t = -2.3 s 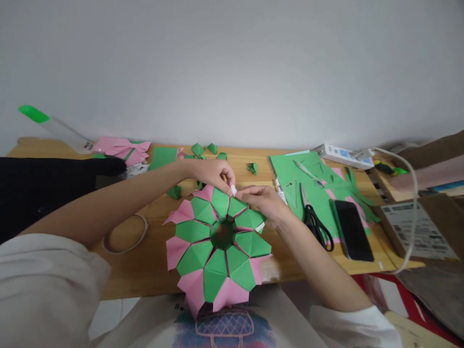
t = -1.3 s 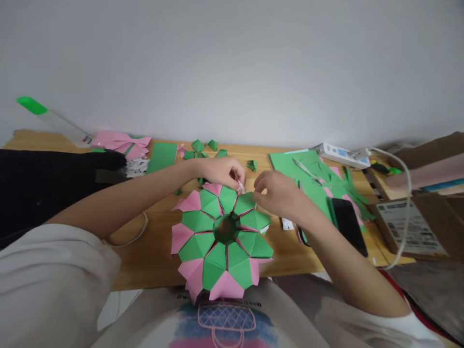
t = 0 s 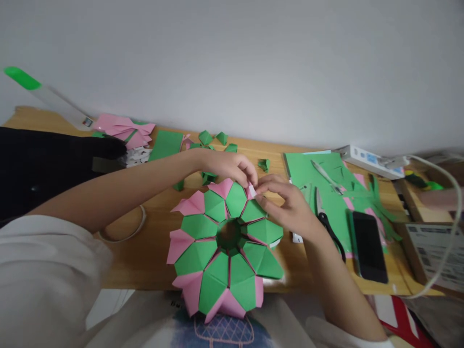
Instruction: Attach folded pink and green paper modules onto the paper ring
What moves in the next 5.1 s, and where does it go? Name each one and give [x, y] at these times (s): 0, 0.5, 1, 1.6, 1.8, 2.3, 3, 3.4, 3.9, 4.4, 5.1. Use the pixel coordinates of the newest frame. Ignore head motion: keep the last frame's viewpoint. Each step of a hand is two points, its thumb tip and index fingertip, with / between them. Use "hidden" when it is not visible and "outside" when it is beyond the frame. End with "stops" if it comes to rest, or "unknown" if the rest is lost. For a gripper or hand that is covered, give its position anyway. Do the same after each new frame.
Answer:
green and pink origami ring: [228, 247] [239, 232] [241, 256] [237, 255] [237, 258] [238, 259] [236, 259] stops
folded pink paper module: [251, 191] [251, 178] [222, 202] [216, 198] [214, 199] [215, 198] [214, 198] [214, 198] [213, 195] [216, 196] [217, 196]
left hand: [248, 189]/[255, 195] [245, 176]/[245, 178] [218, 201]/[217, 211] [212, 193]/[214, 198] [209, 193]/[214, 200] [209, 193]/[213, 203] [209, 192]/[215, 202] stops
right hand: [258, 198]/[253, 199] [253, 181]/[253, 183] [227, 199]/[226, 202] [230, 191]/[227, 196] [219, 200]/[217, 206] [220, 198]/[222, 205] [219, 197]/[221, 205] [220, 197]/[219, 205] [215, 195]/[219, 207] [217, 195]/[222, 206] [221, 194]/[229, 212]

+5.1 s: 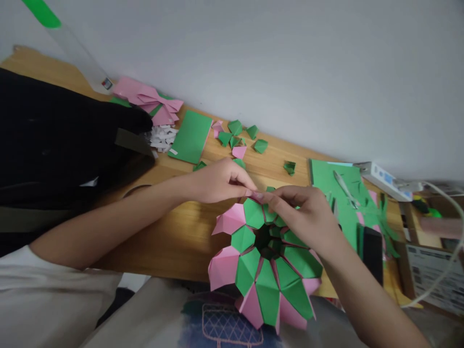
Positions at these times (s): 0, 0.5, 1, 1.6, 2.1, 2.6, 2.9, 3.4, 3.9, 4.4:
left hand: [251, 194]/[256, 201] [251, 194]/[261, 202] [260, 188]/[272, 181] [176, 117]/[174, 116] [176, 120]/[164, 117] [174, 123]/[175, 125] [250, 176]/[241, 180] [263, 195]/[256, 194] [255, 190]/[254, 194] [260, 188]/[252, 194]
right hand: [265, 196]/[268, 215] [262, 198]/[263, 210] [298, 207]/[305, 220] [291, 174]/[280, 180] [294, 186]/[291, 195] [290, 185]/[287, 195] [272, 191]/[263, 191] [267, 192]/[259, 196] stops

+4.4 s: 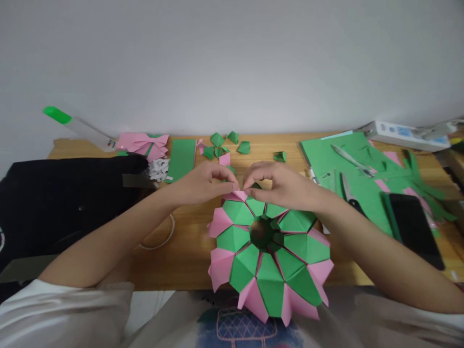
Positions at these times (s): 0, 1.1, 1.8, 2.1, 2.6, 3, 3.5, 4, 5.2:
green and pink origami ring: [268, 251] [269, 252] [269, 251] [269, 251] [269, 251] [266, 254] [268, 252] [273, 247] [269, 232]
folded pink paper module: [238, 195] [241, 194] [241, 195] [241, 195] [242, 194] [238, 197] [241, 194] [260, 183] [292, 277]
left hand: [238, 187]/[237, 195] [242, 191]/[235, 193] [241, 192]/[236, 193] [240, 191]/[236, 193] [240, 191]/[236, 193] [236, 193]/[236, 195] [236, 188]/[237, 190] [222, 169]/[225, 170] [273, 321]/[270, 295]
right hand: [248, 191]/[243, 195] [252, 195]/[242, 197] [252, 194]/[244, 197] [252, 195]/[244, 196] [254, 196]/[245, 195] [239, 197]/[239, 199] [252, 188]/[248, 192] [279, 192]/[267, 186] [314, 278]/[294, 299]

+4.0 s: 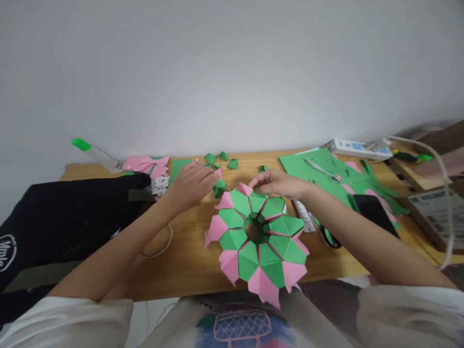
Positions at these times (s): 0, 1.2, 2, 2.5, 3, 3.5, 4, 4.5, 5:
green and pink origami ring: [257, 239] [252, 225] [253, 222] [252, 222] [253, 222] [256, 222] stops
folded pink paper module: [245, 189] [275, 265] [271, 264] [271, 265] [272, 267] stops
left hand: [214, 179]/[216, 181] [259, 301]/[255, 278] [252, 269]/[257, 261] [246, 264]/[257, 261] [253, 268]/[261, 260] [261, 278]/[265, 260] [266, 281]/[265, 258] stops
right hand: [260, 195]/[250, 191] [290, 261]/[278, 287] [275, 263]/[274, 261] [277, 266]/[278, 267] [276, 266]/[273, 264] [281, 265]/[277, 264] stops

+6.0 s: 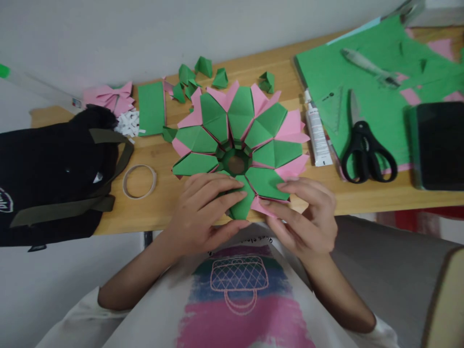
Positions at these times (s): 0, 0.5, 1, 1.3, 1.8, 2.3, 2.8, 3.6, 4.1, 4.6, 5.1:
right hand: [268, 208]/[264, 205] [271, 210]/[266, 205] [271, 209]/[265, 204] [269, 209]/[264, 204] [270, 207]/[267, 203] [257, 231]/[261, 244] [252, 213]/[249, 221] [246, 210]/[250, 224] [264, 224]/[276, 229] [272, 210]/[267, 209] [266, 215]/[259, 211]

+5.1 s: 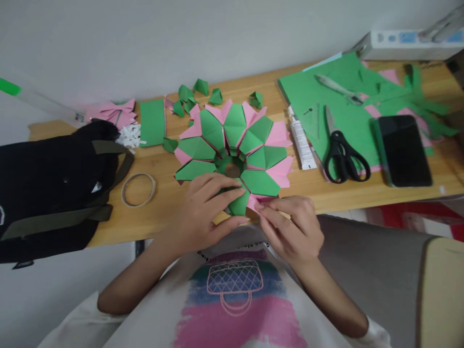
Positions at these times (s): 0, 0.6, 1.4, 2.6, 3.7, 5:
green and pink origami ring: [233, 157] [233, 157] [233, 156] [234, 156] [233, 155] [236, 146]
folded pink paper module: [256, 203] [258, 204] [257, 205] [259, 203] [268, 196] [276, 181]
left hand: [247, 217]/[245, 193] [248, 217]/[245, 192] [248, 217]/[245, 193] [238, 210]/[250, 201] [245, 195]/[249, 194] [244, 185]/[241, 197]
right hand: [261, 213]/[255, 208] [262, 214]/[260, 208] [264, 215]/[256, 208] [258, 216]/[252, 211] [258, 200]/[262, 192] [267, 195]/[264, 188]

